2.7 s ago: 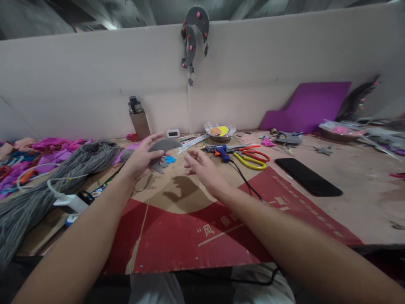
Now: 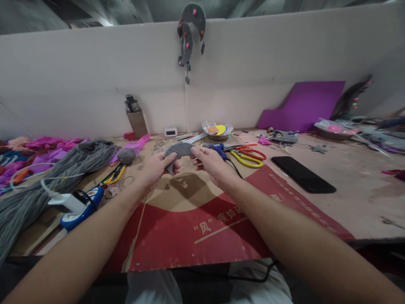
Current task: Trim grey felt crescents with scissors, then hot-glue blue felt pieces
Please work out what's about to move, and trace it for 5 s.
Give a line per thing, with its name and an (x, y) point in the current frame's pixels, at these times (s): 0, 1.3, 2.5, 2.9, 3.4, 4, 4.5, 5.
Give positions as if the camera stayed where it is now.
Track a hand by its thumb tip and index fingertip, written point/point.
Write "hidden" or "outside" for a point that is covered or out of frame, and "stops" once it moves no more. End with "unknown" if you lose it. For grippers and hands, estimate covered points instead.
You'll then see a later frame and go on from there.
grey felt crescent: (179, 149) (183, 149) (190, 167) (178, 151) (182, 153) (183, 153) (183, 152) (184, 149)
left hand: (178, 153)/(177, 161) (177, 155)/(177, 157) (182, 161)/(178, 166) (173, 150)/(171, 153) (179, 153)/(184, 154) (178, 158)/(181, 154) (163, 144)/(183, 157) (178, 159)/(178, 159)
right hand: (191, 147)/(192, 155) (194, 149)/(195, 153) (186, 154)/(189, 159) (187, 151)/(186, 160) (182, 166)/(178, 153) (194, 150)/(195, 155) (196, 149)/(200, 155) (200, 140)/(199, 151)

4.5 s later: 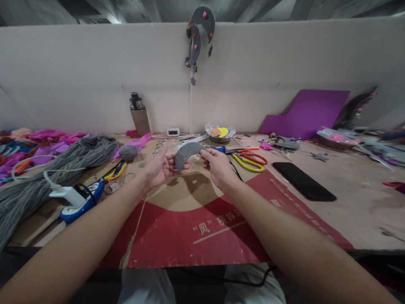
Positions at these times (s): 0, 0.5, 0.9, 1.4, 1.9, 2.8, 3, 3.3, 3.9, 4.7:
grey felt crescent: (186, 151) (187, 149) (186, 150) (185, 151) (186, 151) (175, 155) (179, 149) (177, 152) (185, 148) (185, 148)
left hand: (167, 142)/(185, 157) (180, 158)/(181, 158) (179, 158)/(181, 158) (163, 144)/(182, 156) (165, 143)/(181, 155) (173, 150)/(172, 148) (171, 149)/(175, 149) (175, 154)/(173, 151) (181, 159)/(178, 156) (160, 145)/(176, 153)
right hand: (199, 150)/(203, 155) (204, 141)/(202, 152) (196, 152)/(198, 154) (199, 152)/(201, 152) (200, 152)/(202, 153) (198, 160)/(188, 159) (194, 161)/(186, 158) (183, 167)/(179, 159) (197, 150)/(199, 154) (198, 152)/(201, 154)

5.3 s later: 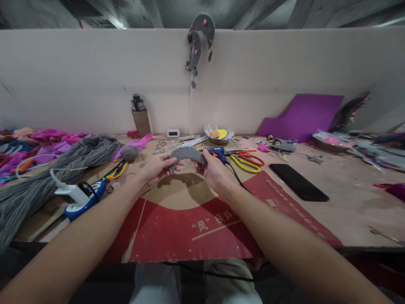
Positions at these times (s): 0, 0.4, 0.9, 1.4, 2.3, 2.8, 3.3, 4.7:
grey felt crescent: (187, 153) (186, 152) (184, 160) (184, 166) (156, 136) (162, 145) stops
left hand: (178, 159)/(178, 160) (177, 159)/(177, 159) (184, 162)/(184, 167) (183, 166)/(183, 171) (157, 136)/(155, 138) (158, 141)/(149, 138) unknown
right hand: (201, 148)/(198, 155) (209, 147)/(194, 154) (193, 160)/(194, 166) (193, 163)/(194, 169) (187, 178)/(184, 178) (186, 175)/(185, 179) (186, 176)/(185, 181) (185, 178)/(185, 183)

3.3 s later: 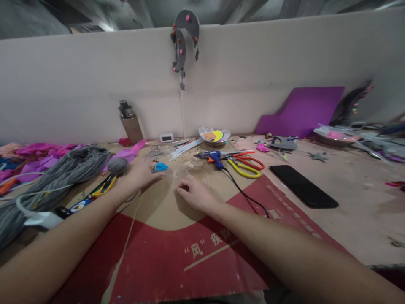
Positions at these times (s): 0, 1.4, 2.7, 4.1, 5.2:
small blue felt piece: (161, 167) hidden (166, 168) (177, 185) (177, 185)
grey yarn strand: hidden hidden hidden (125, 189) (138, 178)
right hand: (179, 188)/(179, 193) (179, 191)/(179, 196) (180, 190)/(179, 194) (181, 193)/(180, 197) (164, 191)/(158, 189)

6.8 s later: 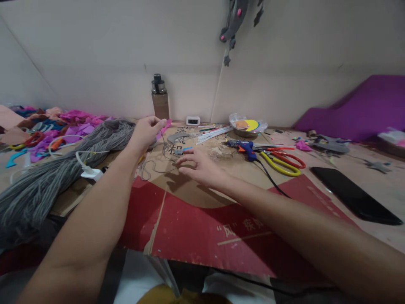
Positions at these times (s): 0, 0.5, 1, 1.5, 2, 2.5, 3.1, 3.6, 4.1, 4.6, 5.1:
grey yarn strand: (168, 150) (164, 147) (200, 158) (206, 159) (211, 160) (180, 168) (211, 163) (220, 158) (199, 176) (194, 173) (195, 175)
right hand: (180, 168)/(177, 166) (176, 161)/(170, 158) (209, 147)/(209, 145) (212, 147)/(215, 142) (219, 140)/(217, 135) (226, 146)/(218, 148) (229, 133)/(225, 136) (279, 100)/(271, 100) (213, 149)/(212, 147) (214, 147)/(215, 152) (209, 151)/(209, 156)

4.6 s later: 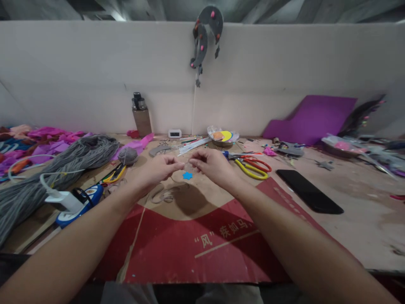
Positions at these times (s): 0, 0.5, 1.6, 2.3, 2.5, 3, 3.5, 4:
blue hot glue gun: (227, 155) (227, 155) (227, 155) (227, 155) (221, 155) (222, 136) (218, 148) (229, 147)
left hand: (186, 165)/(179, 171) (189, 160)/(190, 163) (187, 162)/(186, 167) (191, 166)/(189, 173) (188, 165)/(186, 171) (188, 169)/(185, 173) (183, 164)/(181, 169) (183, 165)/(181, 170)

